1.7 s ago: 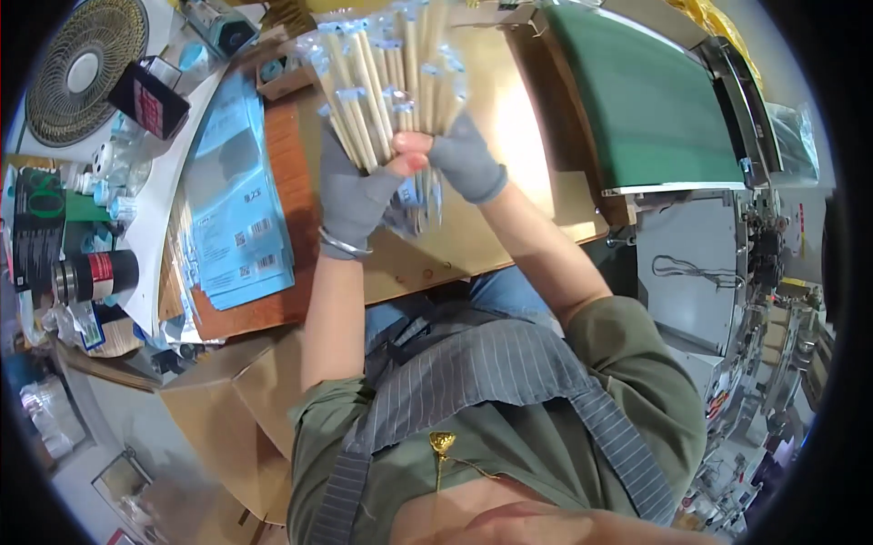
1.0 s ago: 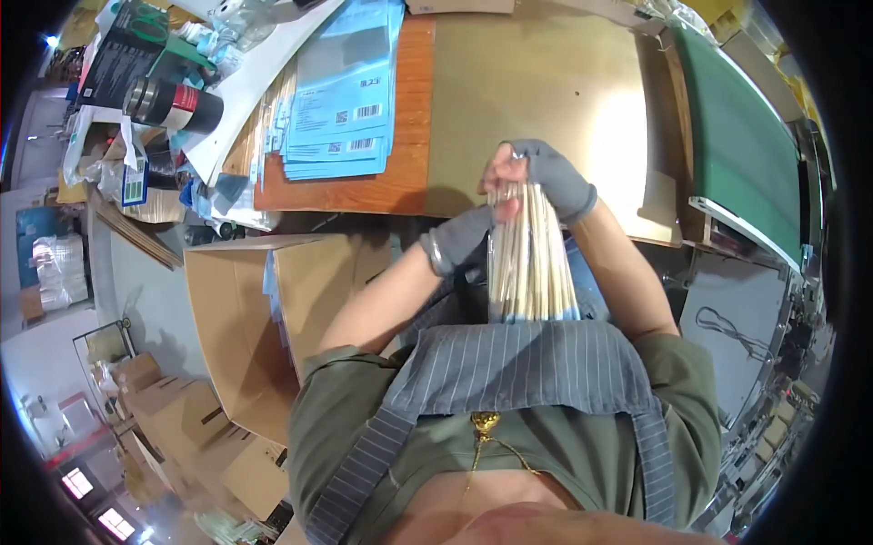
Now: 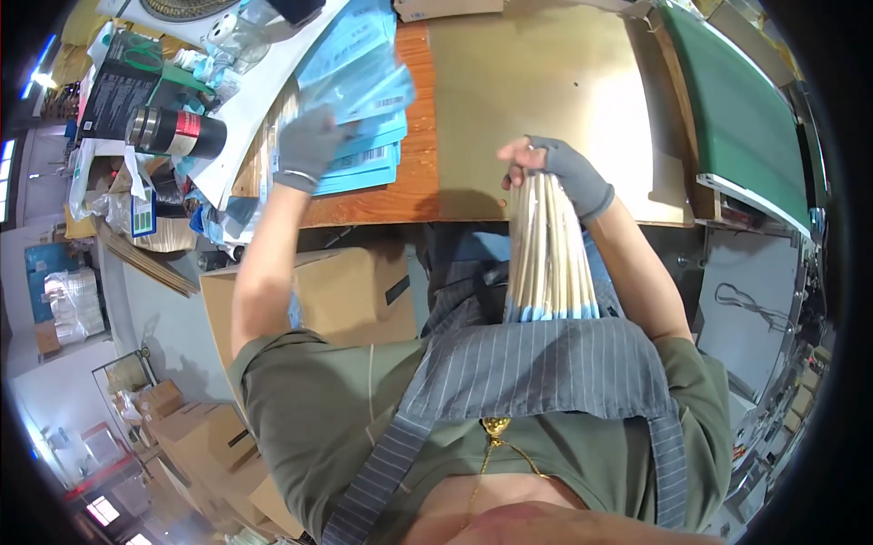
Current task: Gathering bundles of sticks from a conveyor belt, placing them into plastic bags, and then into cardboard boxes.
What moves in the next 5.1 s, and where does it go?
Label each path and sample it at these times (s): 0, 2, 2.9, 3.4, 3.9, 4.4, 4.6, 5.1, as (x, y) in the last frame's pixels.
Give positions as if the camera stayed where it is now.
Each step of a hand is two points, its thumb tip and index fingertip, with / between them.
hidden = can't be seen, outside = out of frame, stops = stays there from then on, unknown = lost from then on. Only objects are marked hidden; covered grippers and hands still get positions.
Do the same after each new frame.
blue and clear plastic bag: (352, 79) (501, 199) hidden hidden hidden hidden hidden hidden
left hand: (350, 127)/(329, 131) (459, 156)/(474, 130) (327, 390)/(328, 392) (532, 201)/(513, 162) (415, 148)/(409, 136) (357, 168)/(353, 165) (362, 171)/(355, 159) (514, 123)/(495, 92)
right hand: (523, 152)/(507, 159) (495, 138)/(479, 125) (482, 201)/(464, 173) (595, 204)/(598, 187) (584, 180)/(603, 156) stops

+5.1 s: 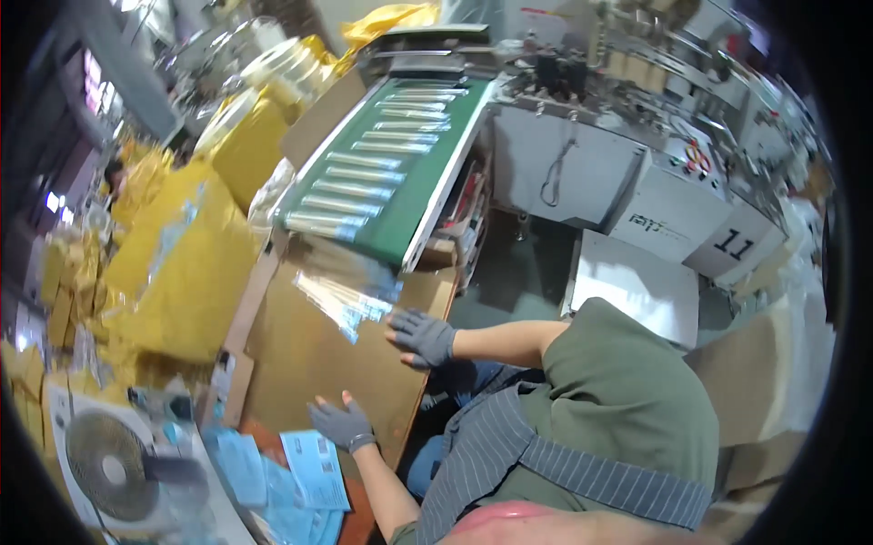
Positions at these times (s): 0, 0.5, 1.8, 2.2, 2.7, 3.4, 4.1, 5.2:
bundle of wrapped chopsticks: (341, 300) (341, 300) (341, 300) (341, 300) (323, 307) (324, 358) stops
left hand: (343, 398)/(314, 400) (333, 394)/(310, 398) (343, 389)/(317, 390) (348, 384)/(325, 384) (349, 382)/(326, 383) (327, 372)/(303, 383) stops
right hand: (406, 359)/(389, 333) (404, 360)/(390, 340) (408, 358)/(393, 342) (410, 359)/(395, 344) (335, 322)/(322, 282) (363, 329)/(360, 307) (400, 334)/(397, 311) (404, 334)/(395, 307)

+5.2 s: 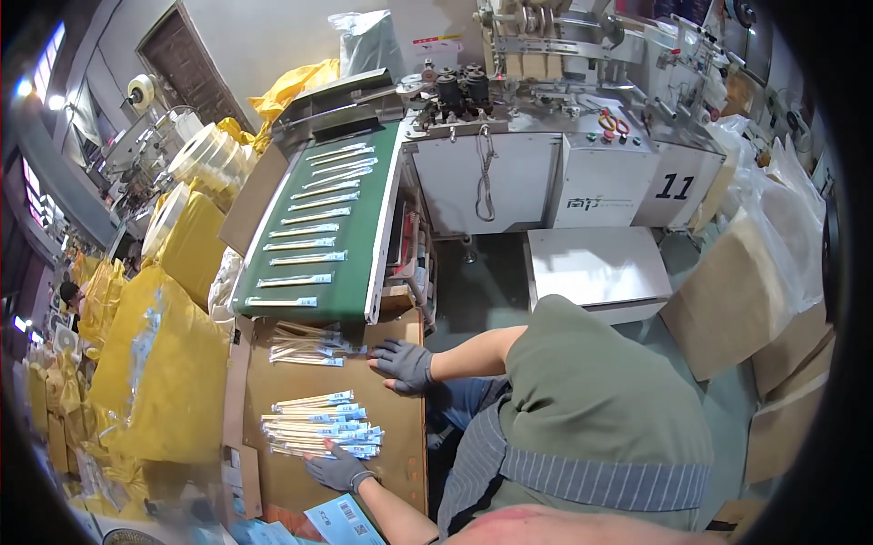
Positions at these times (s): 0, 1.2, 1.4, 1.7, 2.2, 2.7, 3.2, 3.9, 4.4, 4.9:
blue and clear plastic bag: (321, 529) (321, 529) (321, 529) (321, 529) (321, 529) (321, 529) (321, 529) (327, 535) (346, 514) (418, 502)
bundle of wrapped chopsticks: (321, 426) (321, 426) (321, 426) (321, 426) (322, 412) (292, 460) (421, 467) (444, 463) (461, 461) (460, 469)
left hand: (323, 443)/(303, 456) (335, 456)/(310, 466) (339, 452)/(311, 461) (338, 445)/(310, 458) (288, 432)/(301, 422) (329, 459)/(279, 462) (395, 479)/(393, 450) (375, 520)/(371, 530) (394, 497)/(384, 497) (454, 496)/(438, 488)
right hand: (388, 384)/(372, 361) (327, 194)/(338, 169) (338, 193)/(340, 174) (308, 287)/(297, 285) (301, 419)/(301, 388) (303, 467)/(267, 442) (367, 491)/(325, 483) (378, 479)/(370, 490) (390, 487)/(392, 495) (453, 443)/(441, 438)

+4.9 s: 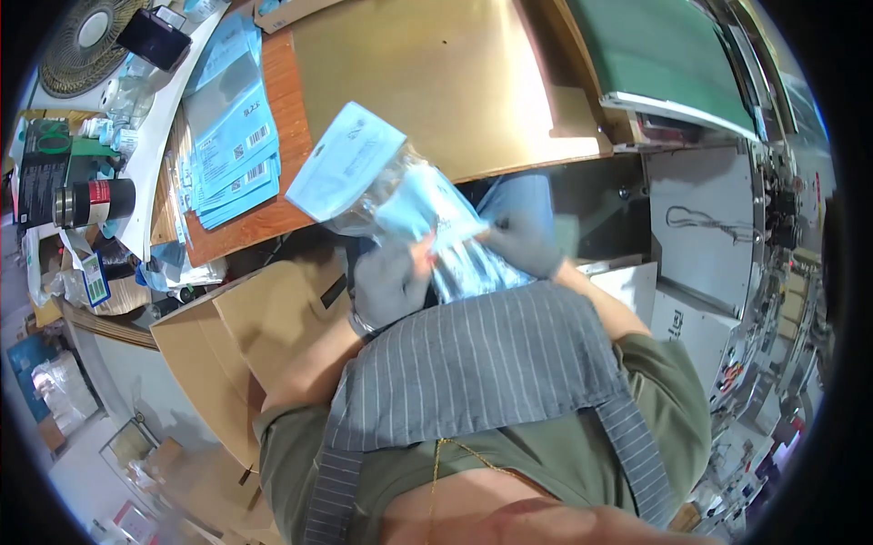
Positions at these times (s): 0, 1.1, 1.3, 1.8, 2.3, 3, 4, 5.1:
blue and clear plastic bag: (396, 202) (219, 355) (233, 395) hidden hidden hidden hidden hidden
bundle of wrapped chopsticks: (447, 238) (202, 322) (228, 381) hidden hidden hidden hidden hidden
left hand: (421, 249)/(431, 227) (190, 365)/(191, 349) (223, 416)/(229, 400) (204, 364)/(206, 356) (369, 67)/(334, 53) (355, 60)/(325, 51) unknown
right hand: (478, 221)/(476, 203) (336, 223)/(270, 177) (354, 174)/(312, 113) (438, 137)/(440, 105) (431, 152)/(435, 122) (423, 151)/(433, 118) (424, 149)/(433, 118) (428, 144)/(437, 111)

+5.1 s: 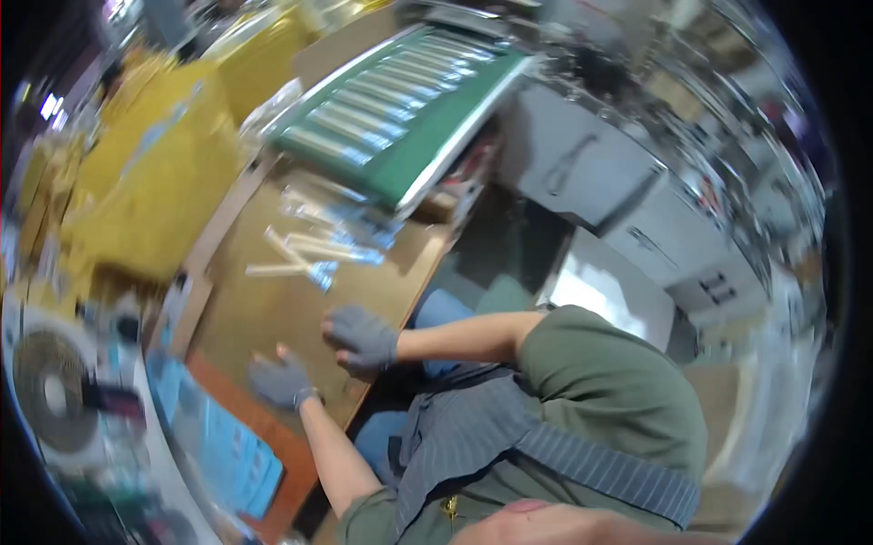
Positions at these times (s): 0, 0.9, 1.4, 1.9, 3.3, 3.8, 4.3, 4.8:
bundle of wrapped chopsticks: (325, 238) (277, 316) (271, 311) stops
left hand: (279, 348)/(253, 357) (283, 325)/(261, 331) stops
right hand: (343, 358)/(327, 331) (309, 306)/(308, 269) (326, 355)/(308, 297) (351, 347)/(337, 305) stops

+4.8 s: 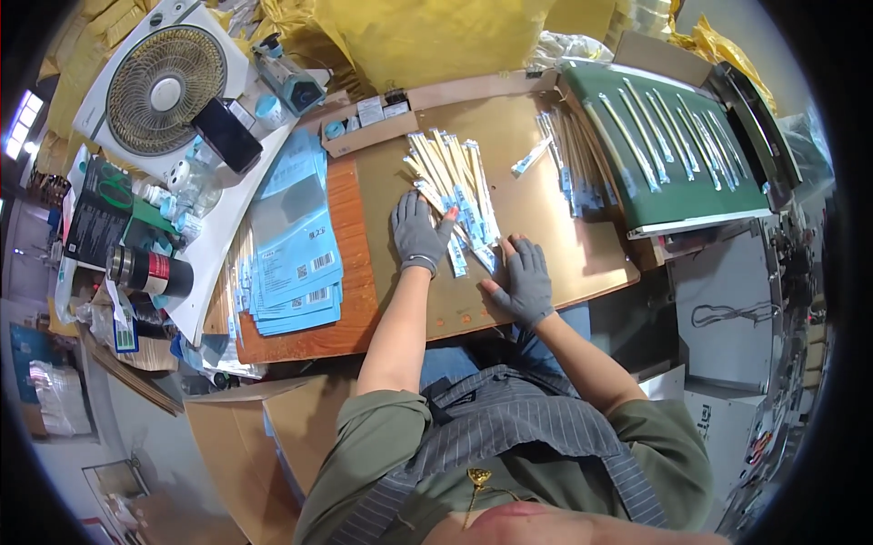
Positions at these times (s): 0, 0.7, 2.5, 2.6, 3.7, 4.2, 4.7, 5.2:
bundle of wrapped chopsticks: (454, 193) (454, 193) (467, 222) (466, 227) (489, 365) (495, 369) (493, 369) (486, 370)
blue and clear plastic bag: (291, 222) (291, 222) (291, 222) (291, 222) (291, 217) (293, 214) (382, 248) (402, 261)
left hand: (454, 212)/(424, 194) (441, 219)/(420, 199) (484, 252)/(473, 202) (485, 261)/(477, 211) (286, 284)/(286, 273) (289, 262)/(281, 268) (427, 280)/(419, 282) (443, 320)/(441, 301)
right hand: (488, 282)/(509, 241) (624, 167)/(648, 136) (457, 242)/(458, 163) (452, 242)/(458, 172) (469, 291)/(464, 302) (472, 295)/(461, 300) (464, 297)/(442, 278) (449, 300)/(440, 303)

